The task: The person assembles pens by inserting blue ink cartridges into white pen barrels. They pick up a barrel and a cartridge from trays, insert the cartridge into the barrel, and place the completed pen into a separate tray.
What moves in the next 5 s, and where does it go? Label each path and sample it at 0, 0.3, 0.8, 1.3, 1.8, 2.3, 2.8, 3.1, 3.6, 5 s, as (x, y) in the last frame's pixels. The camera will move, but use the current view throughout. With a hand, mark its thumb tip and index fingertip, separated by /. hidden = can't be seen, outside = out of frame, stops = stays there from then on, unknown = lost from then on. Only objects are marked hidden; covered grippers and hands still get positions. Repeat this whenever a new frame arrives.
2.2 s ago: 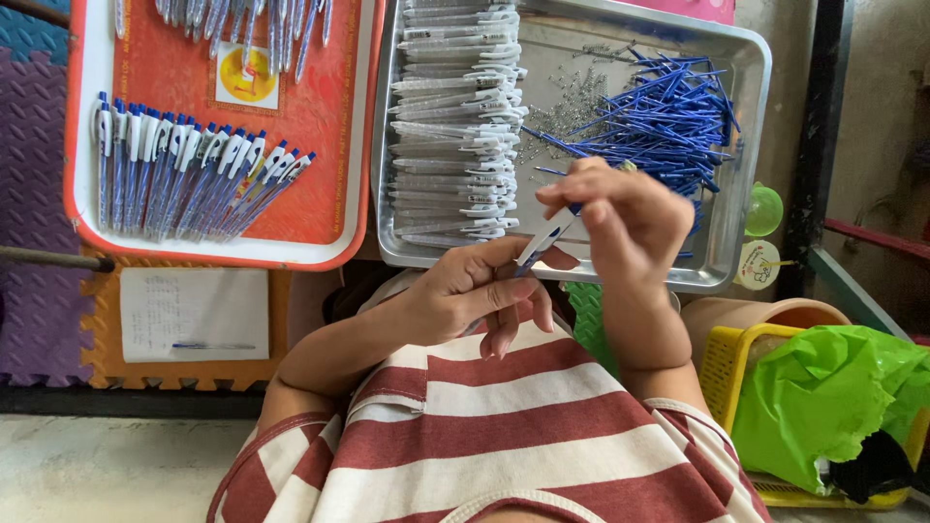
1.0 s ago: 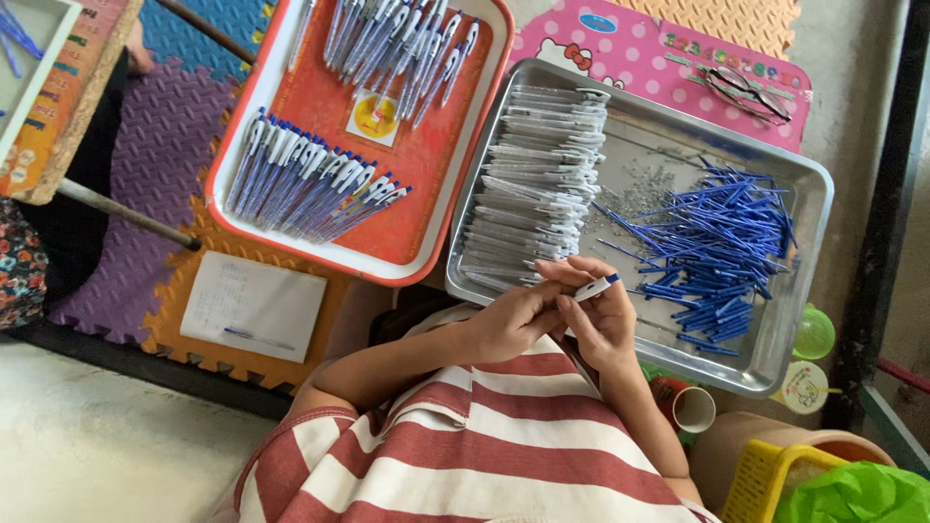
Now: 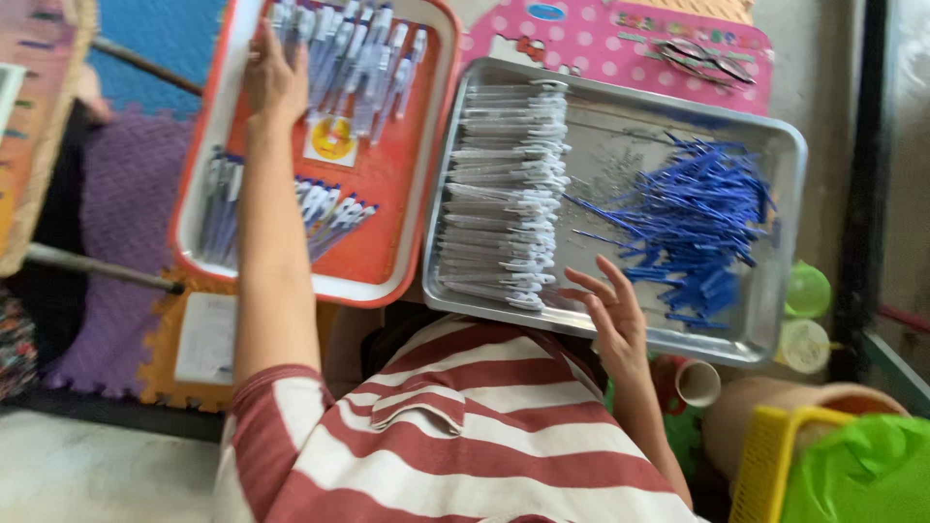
blue ink cartridge: hidden hidden hidden (643, 247) (691, 257) (710, 272) (726, 276) (727, 286) (678, 296) (625, 272)
left hand: (301, 41)/(259, 14) (464, 85)/(457, 65) (581, 189)/(587, 184) (592, 184)/(598, 182) (581, 201)/(586, 193) (594, 200)/(601, 190) (588, 208)/(611, 192) (606, 242)/(621, 235) (607, 284)/(616, 272) (531, 253)/(535, 250)
right hand: (593, 301)/(599, 260) (647, 294)/(626, 276) (615, 237)/(620, 227) (645, 247)/(651, 241) (681, 256)/(687, 249) (710, 274)/(704, 260) (757, 288)/(739, 272) (753, 300)/(739, 284) (699, 303)/(684, 293) (653, 279)/(642, 267)

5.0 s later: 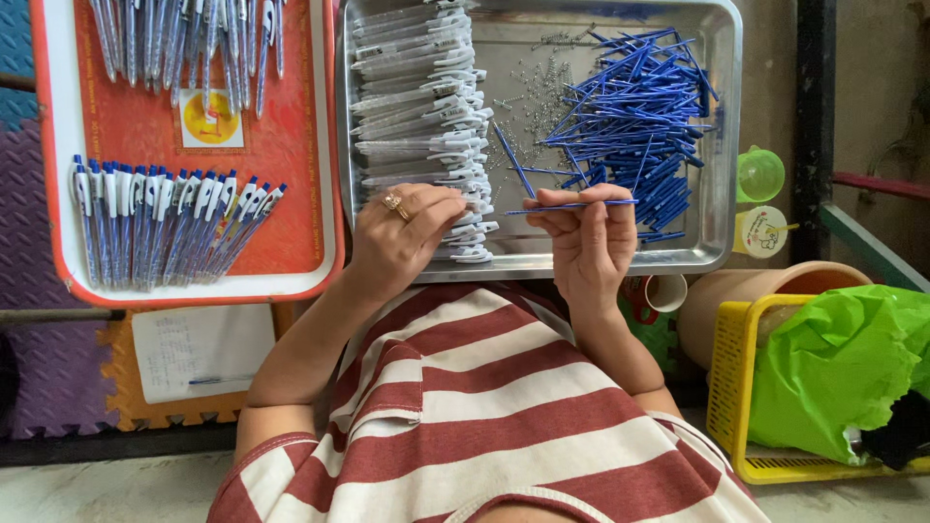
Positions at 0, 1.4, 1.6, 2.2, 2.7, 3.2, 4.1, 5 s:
white pen barrel: (453, 218) (438, 285) (420, 253) (478, 241) (452, 225) (457, 251) (463, 258) (485, 241)
blue pen plunger: hidden (615, 190) (604, 182) (530, 232) (479, 226) (536, 213) (509, 213) (529, 184)
left hand: (464, 207)/(467, 204) (453, 286)/(449, 267) (432, 267)/(424, 236) (510, 263)/(495, 214) (478, 238)/(469, 216) (471, 267)/(478, 240) (469, 270)/(483, 242) (488, 256)/(509, 217)
right hand: (602, 209)/(589, 197) (603, 191)/(617, 171) (601, 197)/(604, 180) (527, 240)/(530, 222) (491, 239)/(474, 221) (569, 211)/(547, 204) (516, 204)/(501, 203) (511, 199)/(497, 209)

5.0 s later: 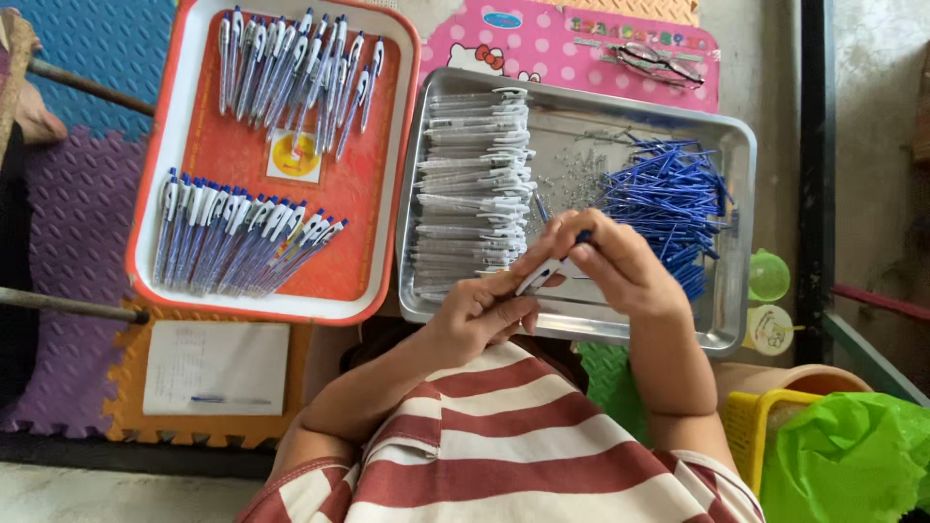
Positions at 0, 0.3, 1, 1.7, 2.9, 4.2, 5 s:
white pen barrel: (532, 283) (535, 247) (536, 246) (523, 258) (504, 246) (314, 96) hidden
blue pen plunger: (581, 238) (589, 199) hidden hidden hidden hidden hidden
left hand: (530, 299)/(552, 267) (534, 271)/(554, 239) (531, 283)/(565, 256) (513, 268)/(533, 255) (496, 264)/(508, 254) (328, 108)/(330, 83) (308, 56)/(299, 24)
right hand: (565, 248)/(549, 256) (567, 215)/(547, 223) (576, 259)/(558, 184) (559, 240)/(512, 229) (536, 218)/(494, 230) (611, 257)/(614, 238) (683, 267)/(688, 253)

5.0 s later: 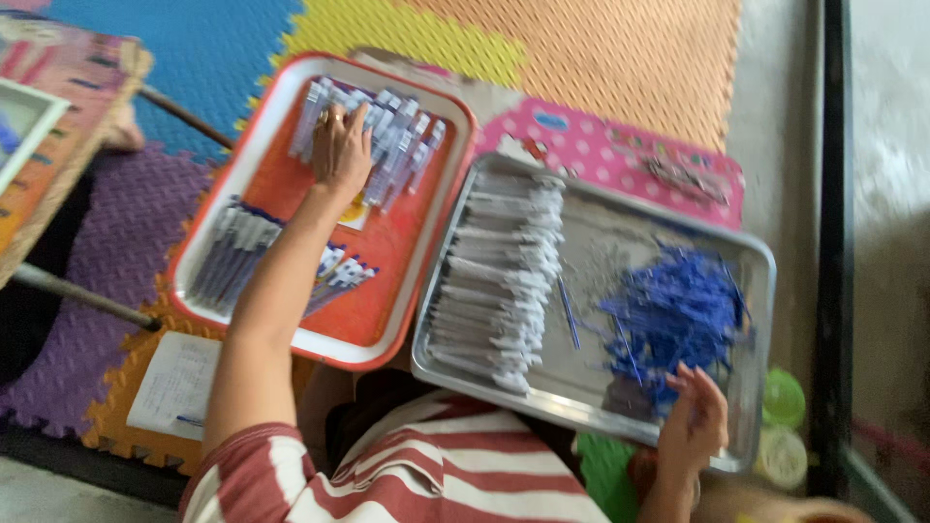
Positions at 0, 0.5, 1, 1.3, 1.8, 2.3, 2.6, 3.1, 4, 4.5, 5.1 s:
white pen barrel: hidden hidden hidden hidden hidden hidden hidden hidden (519, 242) (504, 267) (545, 321)
blue ink cartridge: hidden hidden hidden hidden (700, 307) (634, 366) (626, 356) (611, 359) (658, 370) (653, 349) (638, 350)
left hand: (372, 133)/(371, 108) (581, 267)/(582, 263) (583, 290)/(584, 293) (586, 291)/(591, 293) (563, 326)/(572, 312) (528, 321)/(540, 305) (517, 326)/(525, 304) (519, 339)/(520, 326) (520, 235)/(520, 236) (525, 265)/(538, 251) (539, 323)/(557, 313)
right hand: (690, 388)/(696, 374) (654, 360)/(652, 344) (651, 292)/(646, 281) (663, 295)/(653, 287) (691, 313)/(699, 277) (627, 347)/(612, 331) (616, 362)/(599, 343) (605, 360)/(602, 349) (670, 379)/(666, 363) (650, 349)/(646, 338) (619, 345)/(615, 338)

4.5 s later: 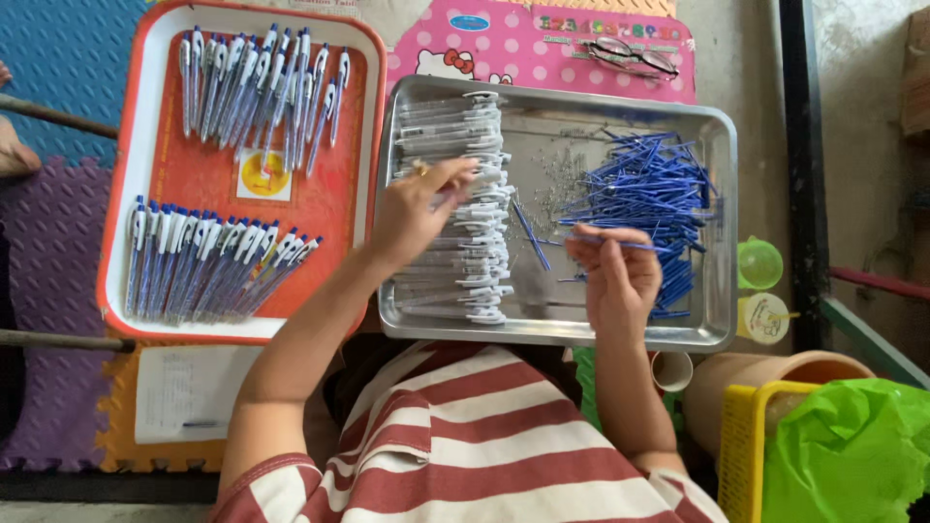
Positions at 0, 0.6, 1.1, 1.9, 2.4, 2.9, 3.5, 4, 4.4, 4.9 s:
white pen barrel: (445, 195) (491, 244) (430, 295) (411, 288) stops
blue ink cartridge: (616, 243) (594, 250) (466, 271) hidden hidden hidden hidden hidden hidden hidden
left hand: (468, 187)/(476, 168) (487, 247)/(502, 232) (430, 311)/(429, 286) (419, 303)/(410, 280) stops
right hand: (613, 244)/(607, 233) (574, 249)/(570, 243) (449, 279)/(478, 235) (554, 260)/(555, 247) (645, 247)/(639, 242) (678, 240)/(671, 236) (610, 272)/(614, 264) (652, 287)/(656, 281) (588, 292)/(590, 285) (594, 260)/(598, 246)

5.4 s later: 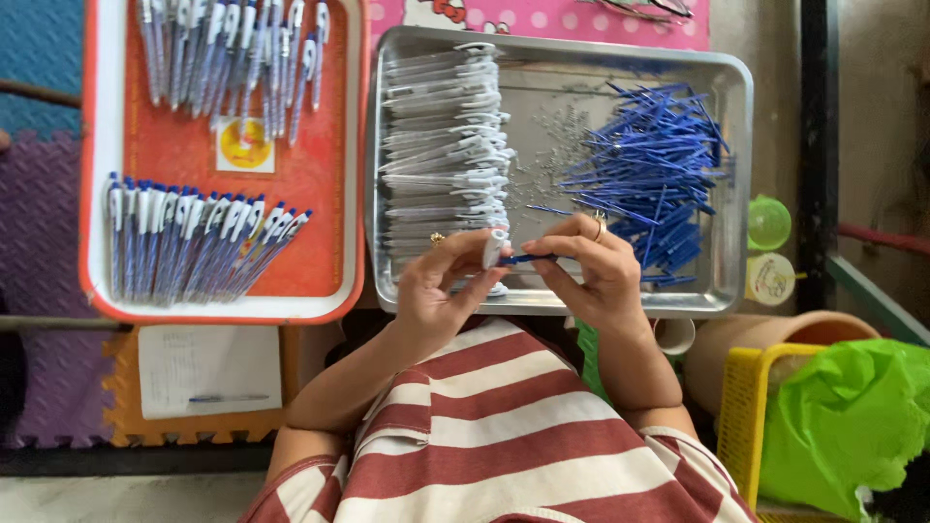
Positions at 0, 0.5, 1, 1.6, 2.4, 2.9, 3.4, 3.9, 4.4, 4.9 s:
white pen barrel: (493, 250) (497, 263) (506, 264) (518, 268) (512, 245) (521, 237) (520, 243) (525, 232) (498, 241) (504, 250)
blue pen plunger: (529, 257) (564, 228) (553, 228) (556, 225) (539, 210) (563, 183) (555, 197) (552, 200) (537, 213) (539, 224)
left hand: (502, 274)/(495, 234) (506, 285)/(507, 248) (510, 281)/(521, 244) (520, 284)/(528, 252) (506, 276)/(521, 232) (503, 290)/(516, 247) (504, 297)/(519, 255) (507, 269)/(515, 232) (490, 262)/(496, 233) (490, 276)/(501, 251)
right hand: (533, 263)/(531, 250) (574, 234)/(555, 225) (538, 229)/(537, 227) (536, 241)/(534, 245) (550, 189)/(527, 205) (572, 179)/(541, 174) (562, 204)/(528, 182) (491, 245)/(523, 162) (549, 217)/(484, 222) (498, 265)/(490, 231)

